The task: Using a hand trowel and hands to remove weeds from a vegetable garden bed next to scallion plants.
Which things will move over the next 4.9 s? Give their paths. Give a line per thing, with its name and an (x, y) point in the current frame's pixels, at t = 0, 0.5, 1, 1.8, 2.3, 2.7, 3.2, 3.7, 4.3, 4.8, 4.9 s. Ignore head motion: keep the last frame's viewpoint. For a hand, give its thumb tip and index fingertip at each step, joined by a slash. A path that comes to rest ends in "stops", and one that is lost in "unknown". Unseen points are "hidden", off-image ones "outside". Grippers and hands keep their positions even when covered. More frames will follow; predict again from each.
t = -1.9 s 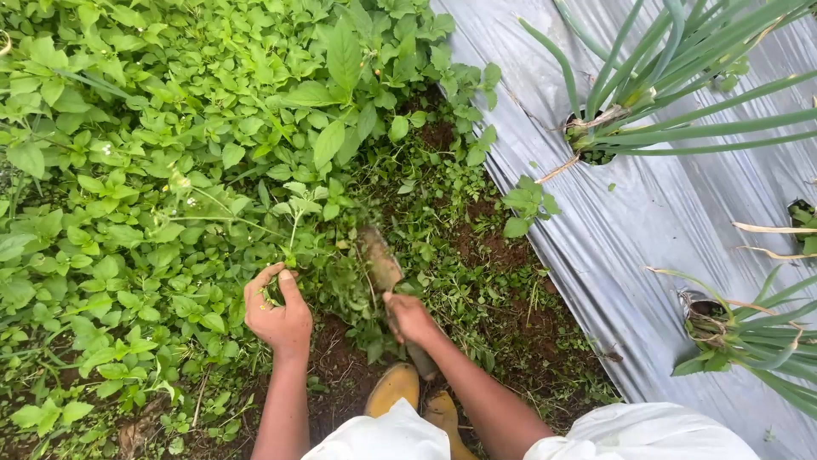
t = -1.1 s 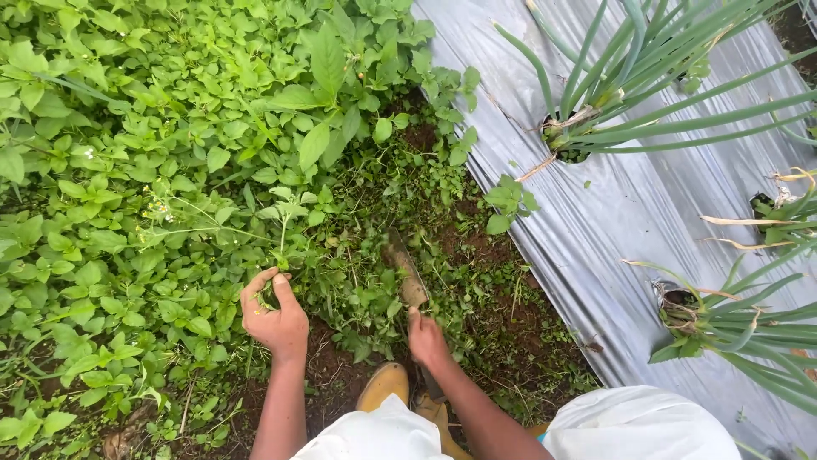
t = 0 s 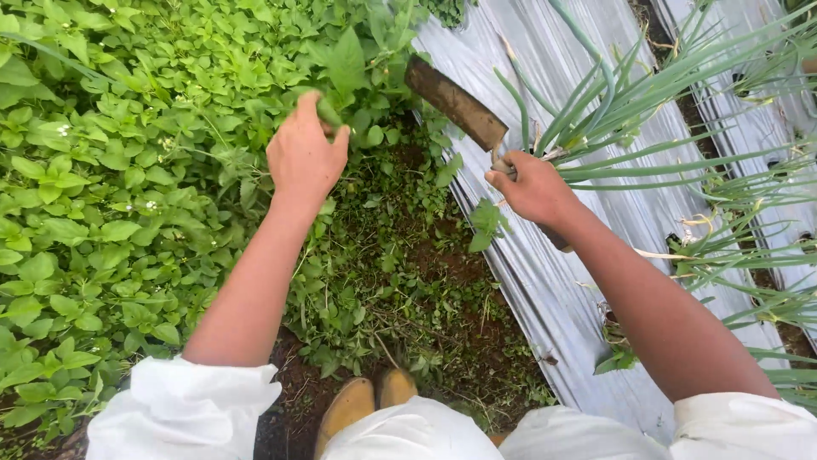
rusty broad-bladed hand trowel: (486, 137) (412, 141) (374, 165) (369, 178) (380, 174) (363, 206) (389, 198) (405, 235) (428, 229) (416, 204) (407, 211)
tall weed bunch with long pointed leaves: (340, 92) (327, 78) (300, 150) (277, 191) (273, 190) (276, 191) (268, 199) (265, 201) (269, 200) (259, 189) (264, 189)
left hand: (342, 131)/(325, 108) (343, 76)/(328, 85) (306, 158)/(282, 159) (287, 216)/(286, 219) (284, 213)/(285, 217) (286, 218)/(286, 226) (277, 226)/(278, 236) (276, 226)/(278, 237) (280, 222)/(281, 233) (282, 204)/(254, 199) (287, 207)/(267, 205)
right hand: (493, 176)/(502, 174) (409, 170)/(405, 184) (371, 187)/(374, 183) (372, 199)/(368, 205) (376, 194)/(377, 212) (363, 221)/(365, 226) (381, 223)/(384, 229) (404, 259)/(407, 268) (426, 251)/(424, 255) (409, 229)/(420, 226) (400, 236)/(401, 244)

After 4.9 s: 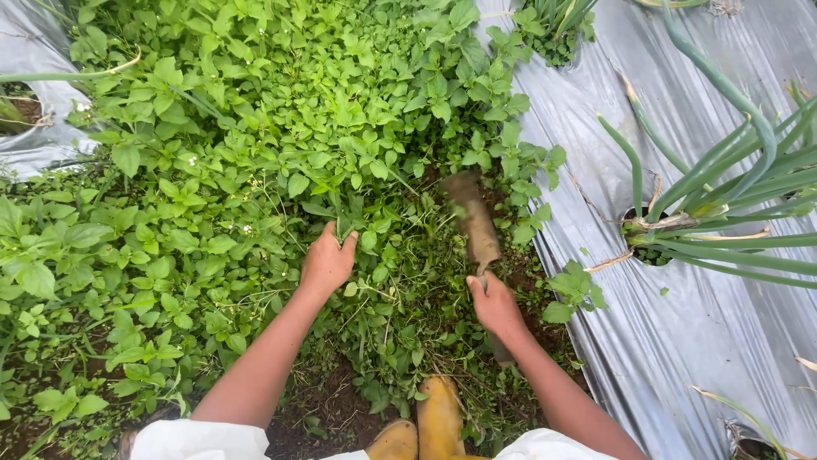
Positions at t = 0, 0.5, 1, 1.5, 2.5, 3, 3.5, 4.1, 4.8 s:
rusty broad-bladed hand trowel: (484, 256) (469, 242) (433, 253) (427, 250) (417, 260) (439, 245) (424, 245) (424, 248) (429, 248)
tall weed bunch with long pointed leaves: (341, 220) (347, 235) (359, 236) (358, 238) (360, 242) (360, 245) stops
left hand: (358, 240)/(343, 234) (364, 262)/(349, 258) (353, 260)/(352, 256) (356, 267)/(352, 262) (365, 265)/(350, 267) (363, 274)/(351, 272) (364, 274)/(352, 275) (363, 275)/(352, 274) (366, 274)/(351, 266)
right hand: (471, 281)/(472, 289) (463, 266)/(465, 269) (428, 274)/(427, 288) (425, 267)/(423, 277) (424, 283)/(424, 285) (442, 269)/(436, 270) (433, 274)/(425, 280) (427, 299)/(427, 289) (420, 304)/(427, 283)

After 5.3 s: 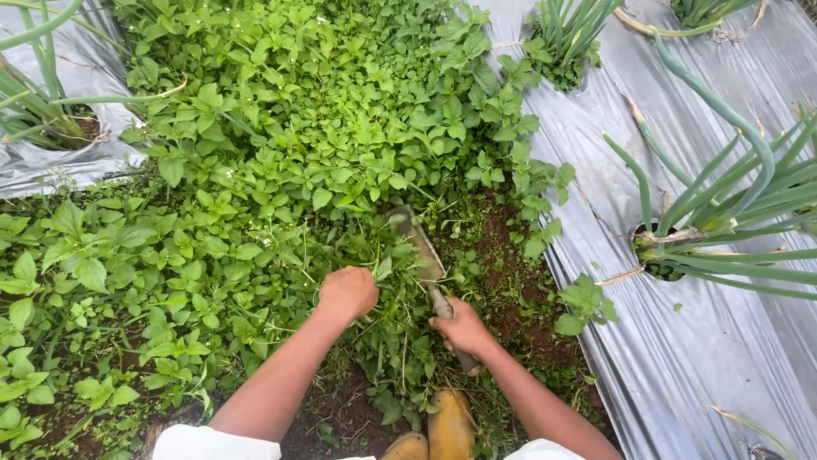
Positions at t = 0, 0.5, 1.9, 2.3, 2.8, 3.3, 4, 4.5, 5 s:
rusty broad-bladed hand trowel: (430, 275) (427, 293) (437, 280) (413, 307) (441, 275) (421, 296) (432, 295) (412, 308) (489, 245)
tall weed bunch with long pointed leaves: (378, 270) (385, 271) (385, 272) (384, 274) (382, 287) (352, 290) (260, 261) (307, 269) (313, 283)
left hand: (365, 288)/(356, 295) (378, 292)/(366, 292) (379, 309)/(372, 298) (370, 306)/(375, 298) (359, 315)/(367, 315) (324, 328)/(338, 319) (249, 297)/(242, 290) (318, 301)/(277, 282) (304, 321)/(292, 309)
right hand: (435, 324)/(436, 313) (436, 340)/(432, 322) (432, 328)/(429, 314) (419, 348)/(412, 331) (439, 325)/(438, 308) (434, 350)/(429, 335) (432, 343)/(428, 329) (427, 360)/(421, 349) (476, 291)/(477, 286)

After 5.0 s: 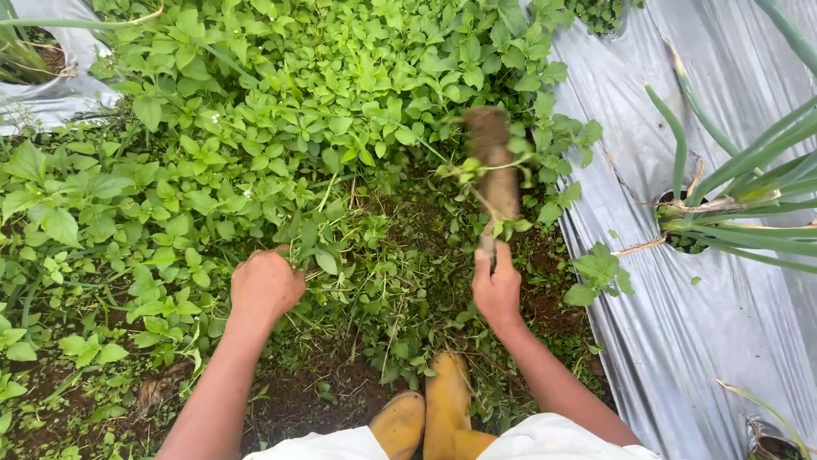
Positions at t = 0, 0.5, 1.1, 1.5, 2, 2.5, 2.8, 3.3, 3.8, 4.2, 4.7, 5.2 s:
rusty broad-bladed hand trowel: (498, 207) (497, 224) (515, 194) (503, 199) (539, 178) (512, 185) (504, 186) (520, 180) (485, 216) (507, 232) (578, 243) (540, 229)
tall weed bunch with long pointed leaves: (310, 240) (356, 219) (355, 246) (354, 260) (351, 258) (352, 257) (350, 254) (348, 256) (350, 238) (350, 249) stops
left hand: (300, 279)/(288, 266) (351, 267)/(338, 255) (365, 255)/(341, 279) (370, 272)/(344, 297) (364, 274)/(341, 297) (364, 271)/(342, 294) (365, 268)/(341, 294) (360, 268)/(339, 293) (365, 247)/(341, 237) (354, 271)/(332, 254) (351, 264)/(330, 292) (351, 263)/(331, 251)
right hand: (481, 254)/(482, 249) (484, 255)/(479, 263) (493, 237)/(491, 248) (491, 237)/(490, 237) (511, 217)/(500, 227) (497, 232)/(490, 244) (485, 222)/(483, 231) (502, 221)/(498, 221) (478, 247)/(475, 249) (491, 272)/(488, 279) (537, 274)/(530, 278) (526, 271)/(518, 274)

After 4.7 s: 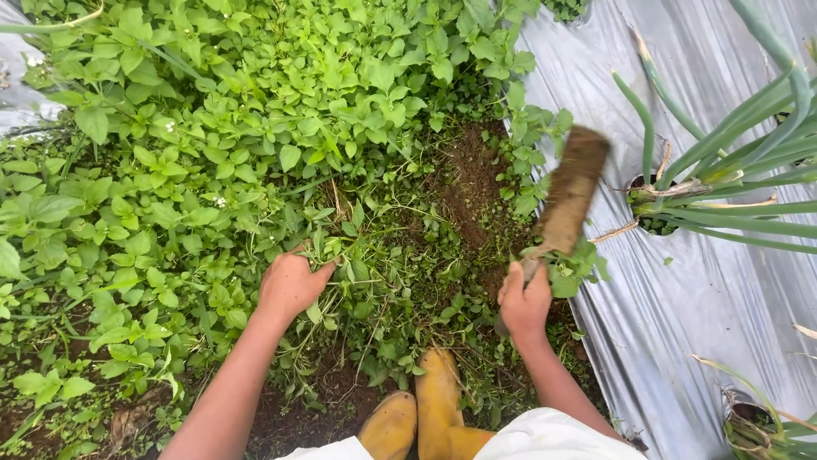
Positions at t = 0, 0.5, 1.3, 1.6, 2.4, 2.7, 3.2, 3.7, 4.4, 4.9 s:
rusty broad-bladed hand trowel: (557, 234) (519, 222) (522, 184) (496, 236) (470, 268) (486, 271) (550, 291) (546, 283) (521, 237) (518, 210)
tall weed bunch with long pointed leaves: (327, 253) (330, 250) (340, 250) (377, 252) (366, 256) (366, 256) (366, 256) (366, 256) (366, 256) hidden
small weed with rounded leaves: (577, 267) (577, 267) (577, 267) (577, 267) (576, 308) (573, 299) (429, 187) (391, 240) stops
left hand: (331, 269)/(310, 299) (331, 268)/(309, 255) (355, 267)/(326, 251) (380, 284)/(347, 250) (560, 299)/(564, 296) (548, 295)/(554, 297) (415, 213)/(416, 197) (371, 260)/(370, 247) (372, 258)/(361, 261) (372, 258)/(360, 259)
right hand: (518, 267)/(511, 272) (507, 264)/(500, 268) (495, 228)/(495, 247) (480, 270)/(489, 271) (498, 330)/(507, 317) (506, 332)/(513, 320) (533, 322)/(534, 327) (525, 317)/(524, 320) (497, 267)/(493, 275) (498, 247)/(500, 249)

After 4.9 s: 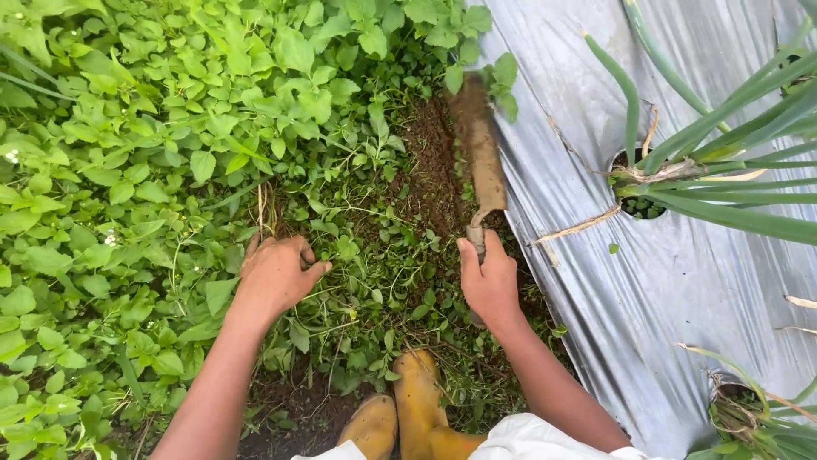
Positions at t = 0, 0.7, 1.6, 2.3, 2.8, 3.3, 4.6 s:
rusty broad-bladed hand trowel: (486, 195) (497, 154) (455, 103) (456, 84) (438, 94) (507, 110) (454, 140)
left hand: (325, 269)/(313, 270) (323, 275)/(311, 276) (333, 264)/(307, 234) (335, 267)/(308, 250) stops
right hand: (467, 241)/(470, 239) (468, 203)/(476, 206) (443, 151)/(447, 164) (423, 133)/(441, 141) (425, 140)/(443, 141) (477, 169)/(477, 178) (436, 191)/(442, 197)

